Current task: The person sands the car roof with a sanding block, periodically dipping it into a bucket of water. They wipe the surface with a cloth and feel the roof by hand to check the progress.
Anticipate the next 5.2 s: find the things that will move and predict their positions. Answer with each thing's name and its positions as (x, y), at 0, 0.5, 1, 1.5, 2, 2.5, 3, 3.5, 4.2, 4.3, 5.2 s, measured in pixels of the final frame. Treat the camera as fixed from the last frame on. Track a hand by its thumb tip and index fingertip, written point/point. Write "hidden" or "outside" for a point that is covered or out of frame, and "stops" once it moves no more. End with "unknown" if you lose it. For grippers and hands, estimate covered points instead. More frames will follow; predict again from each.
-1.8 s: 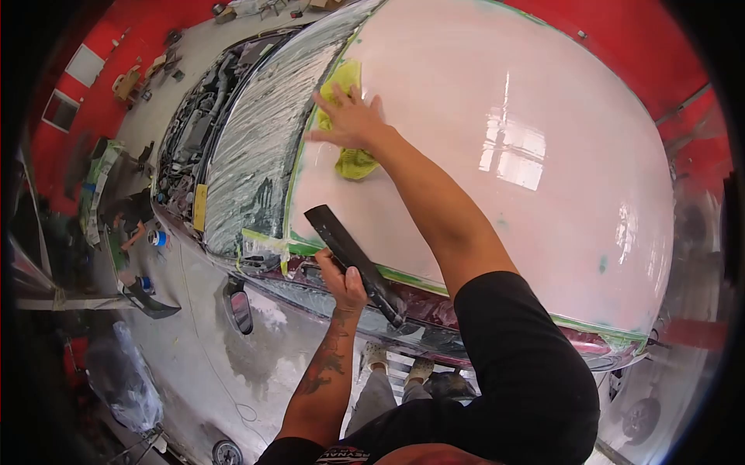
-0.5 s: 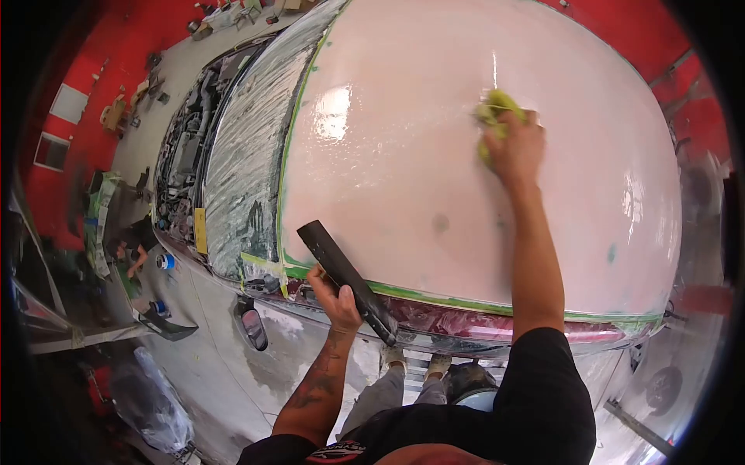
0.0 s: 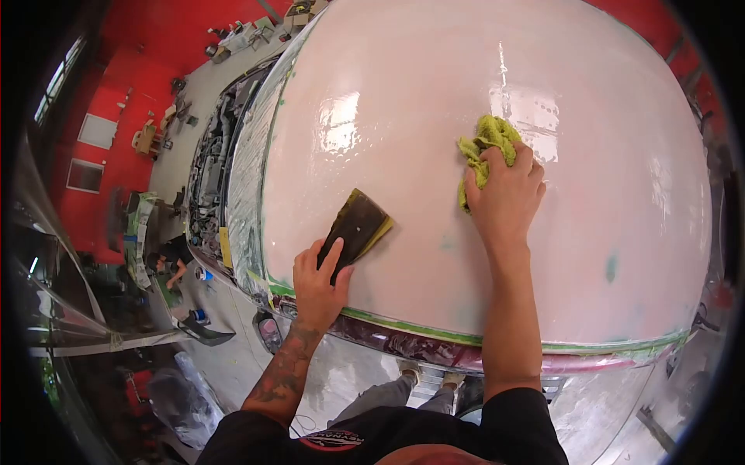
long black sanding block with sandpaper: (346, 242) (348, 215) (358, 131) (345, 97) (330, 120) (303, 121) (292, 95) (288, 87) (288, 158) (278, 128) (275, 196)
left hand: (346, 263)/(338, 233) (344, 218)/(336, 187) (357, 140)/(353, 115) (351, 98)/(342, 79) (333, 122)/(326, 98) (311, 119)/(301, 100) (300, 94)/(291, 82) (294, 87)/(284, 78) (295, 166)/(285, 144) (288, 137)/(277, 123) (287, 206)/(271, 189)

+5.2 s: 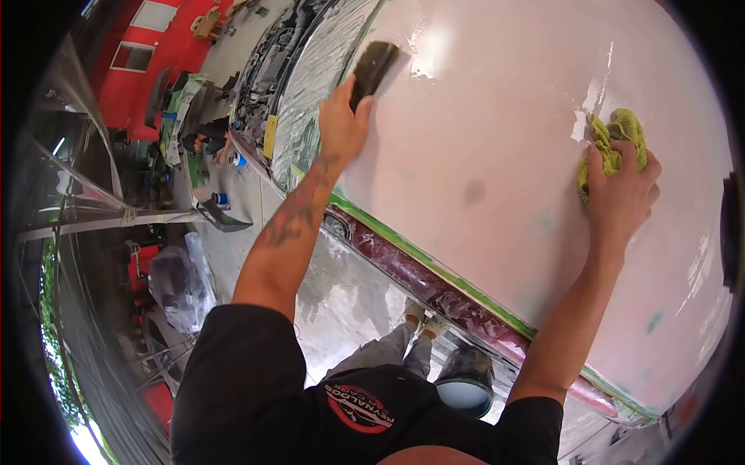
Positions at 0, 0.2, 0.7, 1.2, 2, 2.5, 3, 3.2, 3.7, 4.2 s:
long black sanding block with sandpaper: (361, 91) (355, 90) (346, 106) (363, 156) (345, 128) (363, 110) (405, 96) (467, 172) (470, 239) (500, 237)
yellow-green cloth: (610, 148) (610, 149) (611, 152) (610, 150) (611, 150) (612, 149) (614, 150) (614, 150) (593, 204) (637, 351)
left hand: (373, 105)/(359, 81) (365, 103)/(346, 82) (369, 127)/(352, 103) (372, 165)/(356, 138) (357, 144)/(341, 119) (380, 134)/(362, 108) (421, 130)/(409, 97) (452, 192)/(453, 153) (458, 242)/(476, 211) (484, 240)/(511, 214)

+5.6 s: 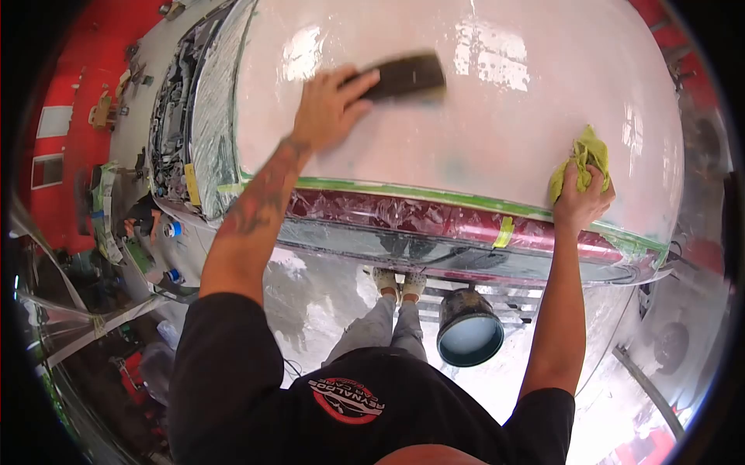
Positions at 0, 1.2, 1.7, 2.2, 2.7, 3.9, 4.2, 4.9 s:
long black sanding block with sandpaper: (372, 84) (429, 172) (463, 176) (473, 173) (450, 174) (335, 139) (286, 110) (332, 121)
left hand: (365, 119)/(375, 90) (413, 194)/(435, 174) (443, 199)/(470, 182) (452, 196)/(476, 177) (432, 196)/(453, 176) (333, 160)/(333, 134) (299, 130)/(286, 112) (328, 139)/(324, 111)

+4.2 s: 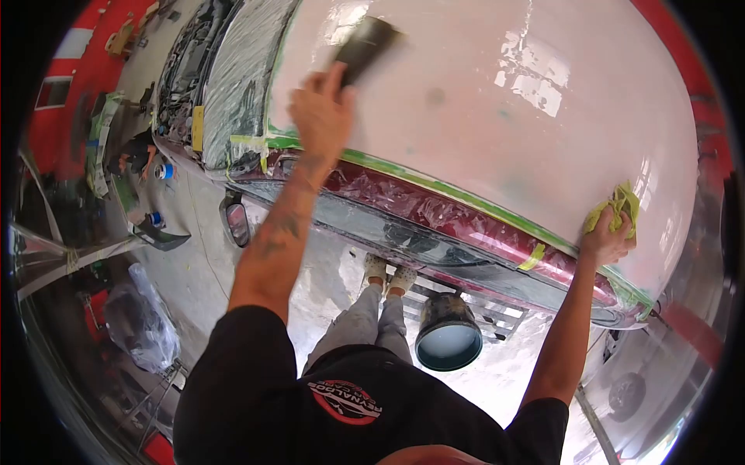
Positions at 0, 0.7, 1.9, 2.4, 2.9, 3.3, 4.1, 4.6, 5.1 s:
long black sanding block with sandpaper: (346, 70) (400, 97) (290, 58) (289, 83) (291, 63) (295, 42) (394, 115) (340, 77) (309, 76)
left hand: (354, 95)/(345, 72) (389, 116)/(395, 84) (301, 74)/(288, 58) (297, 91)/(282, 74) (302, 82)/(287, 62) (307, 59)/(293, 41) (385, 133)/(389, 98) (341, 102)/(333, 75) (317, 92)/(304, 71)

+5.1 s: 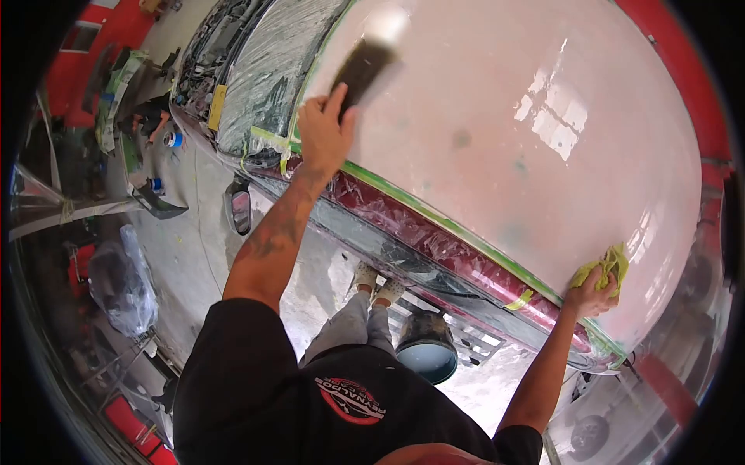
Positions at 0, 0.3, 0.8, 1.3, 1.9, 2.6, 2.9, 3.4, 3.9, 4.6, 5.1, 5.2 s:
long black sanding block with sandpaper: (347, 91) (350, 93) (321, 75) (392, 114) (327, 73) (446, 160) (409, 103) (411, 96) (543, 214) (396, 54) (418, 27) (428, 22)
yellow-green cloth: (603, 271) (603, 270) (603, 271) (603, 271) (603, 271) (604, 271) (603, 270) (603, 270) (603, 269) (571, 142) (555, 117) (553, 118)
left hand: (351, 109)/(342, 85) (348, 108)/(336, 83) (333, 93)/(323, 71) (378, 129)/(373, 100) (343, 97)/(330, 75) (432, 168)/(442, 139) (415, 128)/(410, 100) (416, 127)/(420, 98) (526, 226)/(543, 204) (409, 71)/(395, 51) (434, 44)/(431, 24) (441, 39)/(439, 20)
right hand: (599, 268)/(610, 275) (600, 266)/(610, 273) (600, 266)/(609, 273) (600, 267)/(610, 273) (600, 266)/(610, 272) (600, 267)/(610, 273) (600, 264)/(611, 271) (598, 265)/(609, 271) (598, 264)/(610, 269) (558, 158)/(573, 145) (538, 136)/(549, 126) (537, 137)/(548, 126)

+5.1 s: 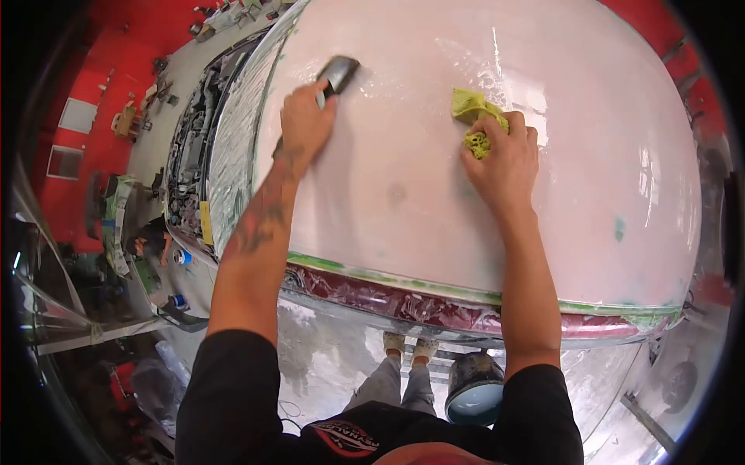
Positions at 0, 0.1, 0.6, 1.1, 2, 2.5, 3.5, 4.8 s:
long black sanding block with sandpaper: (317, 101) (323, 92) (338, 41) (333, 19) (301, 35) (294, 39) (285, 80) (328, 35)
left hand: (337, 110)/(328, 92) (342, 102)/(334, 83) (352, 47)/(343, 30) (350, 23)/(340, 12) (314, 31)/(303, 23) (303, 38)/(292, 30) (295, 71)/(284, 58) (340, 37)/(331, 24)

